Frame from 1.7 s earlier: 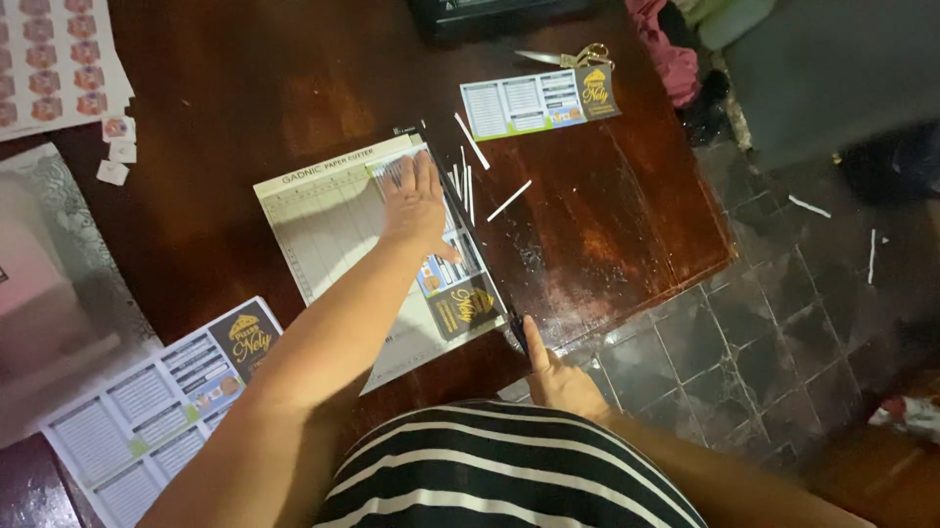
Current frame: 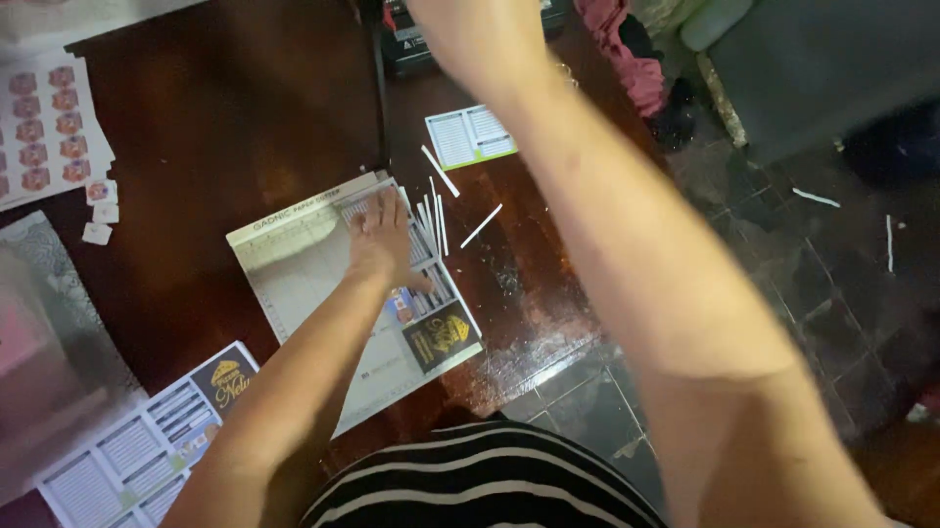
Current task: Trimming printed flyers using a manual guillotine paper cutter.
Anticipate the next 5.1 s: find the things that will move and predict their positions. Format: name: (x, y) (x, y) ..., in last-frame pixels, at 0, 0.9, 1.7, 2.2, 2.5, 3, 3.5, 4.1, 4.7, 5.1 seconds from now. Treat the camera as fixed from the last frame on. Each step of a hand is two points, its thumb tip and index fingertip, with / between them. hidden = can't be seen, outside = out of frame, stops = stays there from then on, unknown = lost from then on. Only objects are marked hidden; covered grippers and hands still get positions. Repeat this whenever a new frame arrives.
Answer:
printed pizza menu flyer: (411, 279) (423, 274) (406, 268) (376, 276) (360, 291) (350, 261) (342, 258) stops
left hand: (428, 293)/(395, 194) (438, 291)/(387, 199) (403, 242)/(379, 226) (383, 257)/(373, 231) (380, 269)/(375, 237) (265, 284)/(256, 262) (277, 277)/(221, 253) (420, 259)/(418, 210) stops

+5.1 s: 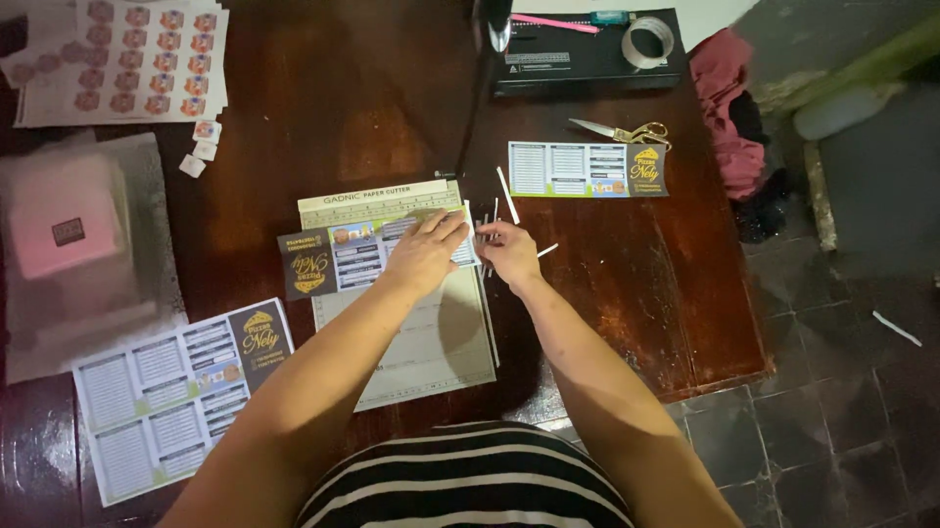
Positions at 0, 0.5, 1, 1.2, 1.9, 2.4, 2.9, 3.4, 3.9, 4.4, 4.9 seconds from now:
printed pizza menu flyer: (379, 257) (377, 254) (376, 253) (376, 252) (377, 252) (378, 251) (372, 248) (369, 245) (360, 248) (384, 252) (385, 251)
black guillotine cutter blade arm: (493, 37) (493, 37) (493, 37) (493, 37) (490, 28) (483, 265) (491, 322) (485, 293) (478, 69) (520, 18) (520, 18)
left hand: (452, 270)/(464, 227) (452, 270)/(464, 227) (451, 270)/(464, 228) (452, 269)/(464, 226) (452, 260)/(464, 226) (451, 247)/(460, 210) (459, 258)/(460, 204) (454, 256)/(458, 206) (449, 256)/(445, 198) (455, 263)/(457, 221) (459, 264)/(450, 194)
right hand: (478, 247)/(478, 232) (476, 248)/(476, 234) (475, 250)/(476, 221) (476, 250)/(474, 221) outside (546, 326)/(538, 279) (525, 447)/(531, 373) (550, 403)/(533, 317) (492, 5)/(505, 3) (471, 254)/(476, 253) (480, 259)/(483, 258)

